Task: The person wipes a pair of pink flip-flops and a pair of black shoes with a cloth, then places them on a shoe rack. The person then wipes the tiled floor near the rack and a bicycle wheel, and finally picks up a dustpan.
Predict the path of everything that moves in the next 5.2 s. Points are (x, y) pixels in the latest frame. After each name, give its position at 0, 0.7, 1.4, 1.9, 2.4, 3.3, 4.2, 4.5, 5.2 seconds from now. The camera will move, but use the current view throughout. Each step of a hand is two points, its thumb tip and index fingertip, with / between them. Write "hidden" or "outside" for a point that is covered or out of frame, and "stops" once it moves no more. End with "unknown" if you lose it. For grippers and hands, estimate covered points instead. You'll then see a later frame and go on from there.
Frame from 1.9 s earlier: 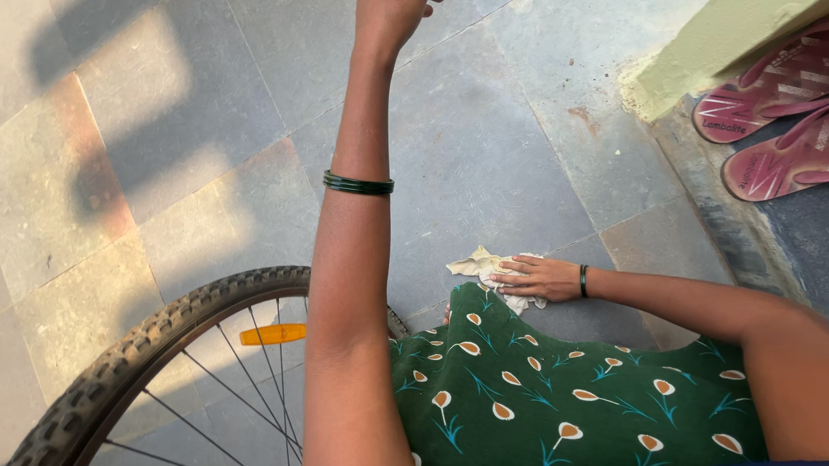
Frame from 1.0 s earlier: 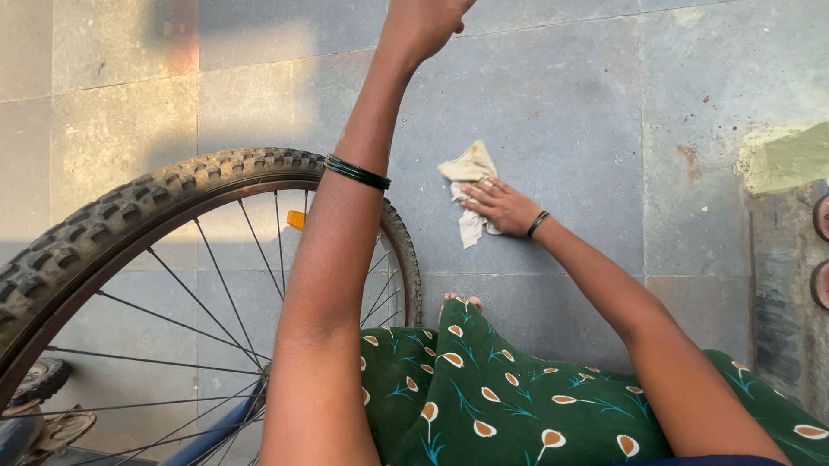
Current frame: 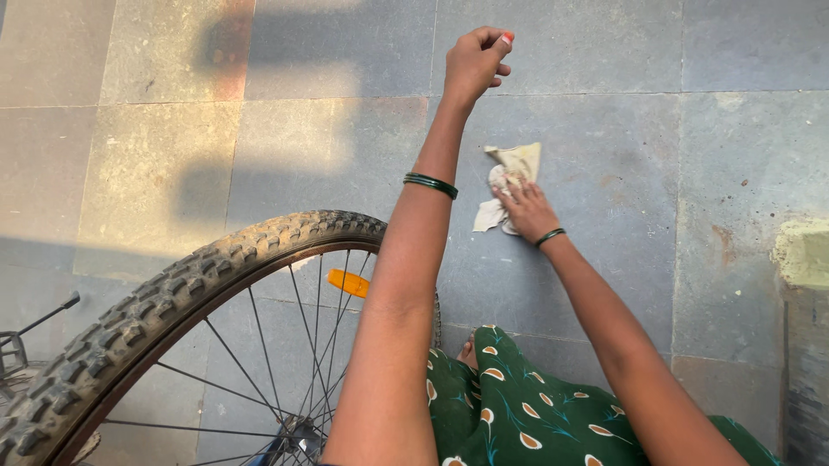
off-white cloth: (509, 183) (488, 196) (466, 119) (703, 147) (520, 173) (373, 162) (627, 133) (724, 172) (676, 188)
left hand: (507, 43)/(509, 41) outside (452, 1)/outside (475, 28)/(483, 21) (488, 34)/(499, 26) (454, 84)/(460, 80) (470, 83)/(476, 78) (519, 111)/(527, 107) (536, 173)/(532, 168)
right hand: (511, 208)/(493, 188) (497, 234)/(481, 214) (440, 169)/(439, 142) (680, 156)/(695, 130) (527, 188)/(539, 173) (375, 193)/(368, 175) (593, 149)/(617, 135) (689, 192)/(705, 166) (657, 221)/(656, 195)

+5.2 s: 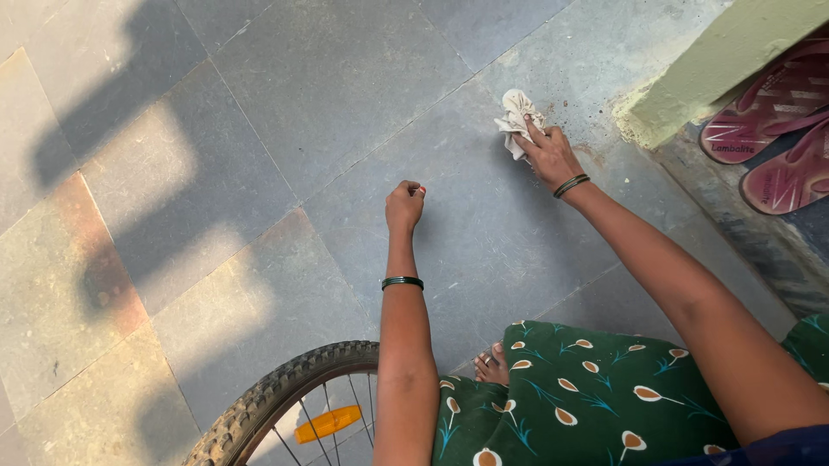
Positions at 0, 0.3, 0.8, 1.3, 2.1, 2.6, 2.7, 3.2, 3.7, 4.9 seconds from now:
off-white cloth: (519, 120) (623, 151) (636, 151) (615, 114) (552, 109) (516, 176) (502, 241) (539, 105) (463, 163) (554, 77)
left hand: (422, 191)/(417, 189) (451, 207)/(430, 195) (461, 222)/(428, 194) (461, 221)/(428, 192) (461, 217)/(432, 212) (463, 218)/(432, 209) (461, 219)/(431, 205) (454, 228)/(428, 198) (449, 229)/(430, 198) (455, 229)/(428, 207)
right hand: (530, 152)/(513, 136) (640, 179)/(639, 151) (593, 170)/(636, 154) (592, 138)/(618, 119) (555, 142)/(554, 120) (537, 198)/(523, 182) (524, 259)/(505, 247) (550, 131)/(528, 117) (483, 182)/(464, 179) (568, 101)/(542, 84)

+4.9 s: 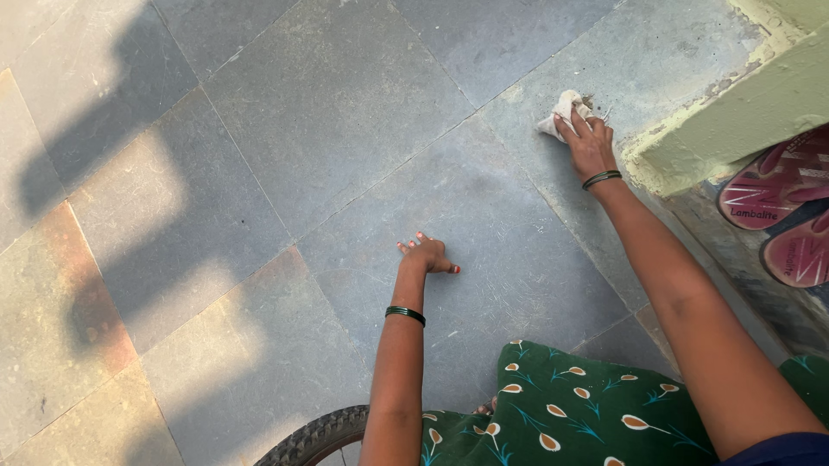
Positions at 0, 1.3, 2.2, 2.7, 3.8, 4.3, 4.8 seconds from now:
off-white cloth: (567, 114) (579, 191) (545, 152) (547, 180) outside hidden hidden
right hand: (582, 139)/(553, 121) (577, 217)/(587, 184) (566, 170)/(542, 147) (567, 212)/(553, 192) unknown

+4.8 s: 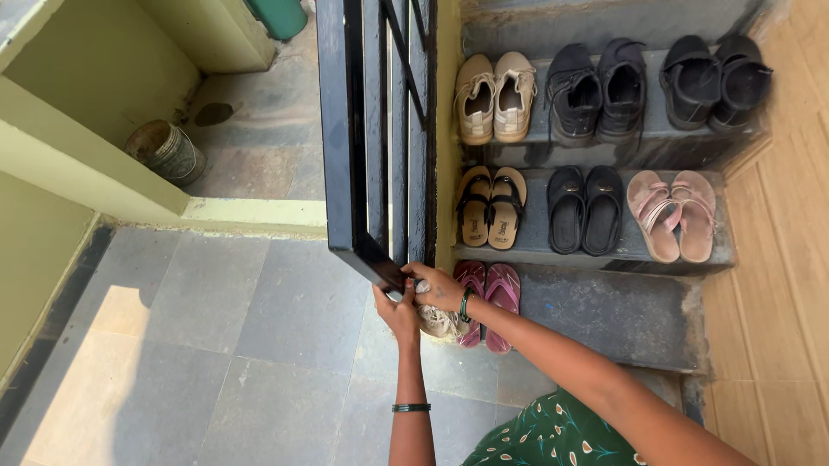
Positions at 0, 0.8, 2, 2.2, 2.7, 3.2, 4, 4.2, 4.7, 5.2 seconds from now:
off-white cloth: (439, 318) outside (566, 259) (395, 295) (266, 260) (268, 150) (251, 42) (263, 18) outside outside
left hand: (412, 279)/(397, 275) (548, 253)/(542, 242) (195, 280)/(216, 264) (88, 308)/(115, 293) outside (5, 161)/(23, 158) (97, 40)/(106, 41) (118, 11)/(126, 12) outside outside
right hand: (415, 292)/(406, 270) outside (558, 171)/(545, 179) (353, 219)/(355, 229) (236, 211)/(249, 219) (252, 110)/(258, 119) (243, 12)/(251, 22) outside outside outside

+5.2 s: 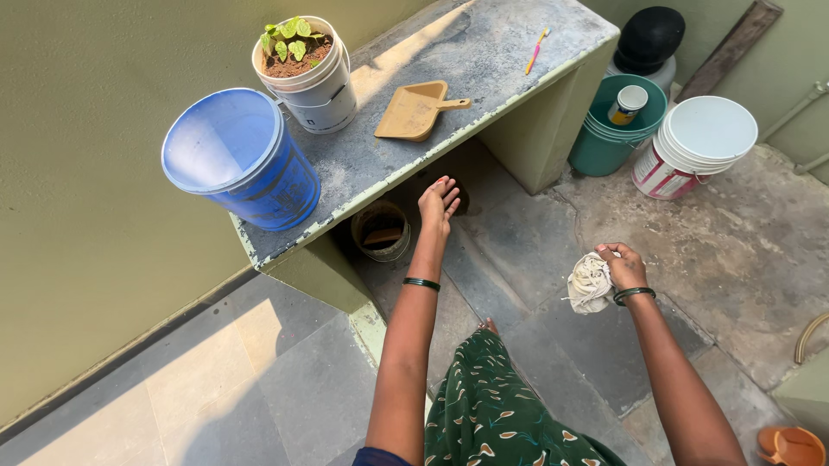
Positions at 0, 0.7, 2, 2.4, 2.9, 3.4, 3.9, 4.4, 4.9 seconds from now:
off-white cloth: (589, 282) (556, 147) (515, 172) (524, 236) (453, 324) (442, 373) (428, 431) outside outside
tan plastic dustpan: (413, 111) (413, 111) (441, 231) (465, 308) (432, 393) (429, 434) outside outside outside
left hand: (440, 182)/(446, 178) (465, 103)/(467, 115) (482, 209)/(471, 216) (490, 269)/(481, 277) (527, 296)/(501, 303) (522, 289)/(521, 292) (526, 342)/(519, 333) (481, 424)/(480, 414) outside
right hand: (598, 244)/(597, 248) (567, 117)/(567, 124) (483, 184)/(489, 191) (501, 259)/(503, 262) (438, 349)/(441, 347) (431, 402)/(435, 395) (421, 465)/(425, 454) outside outside

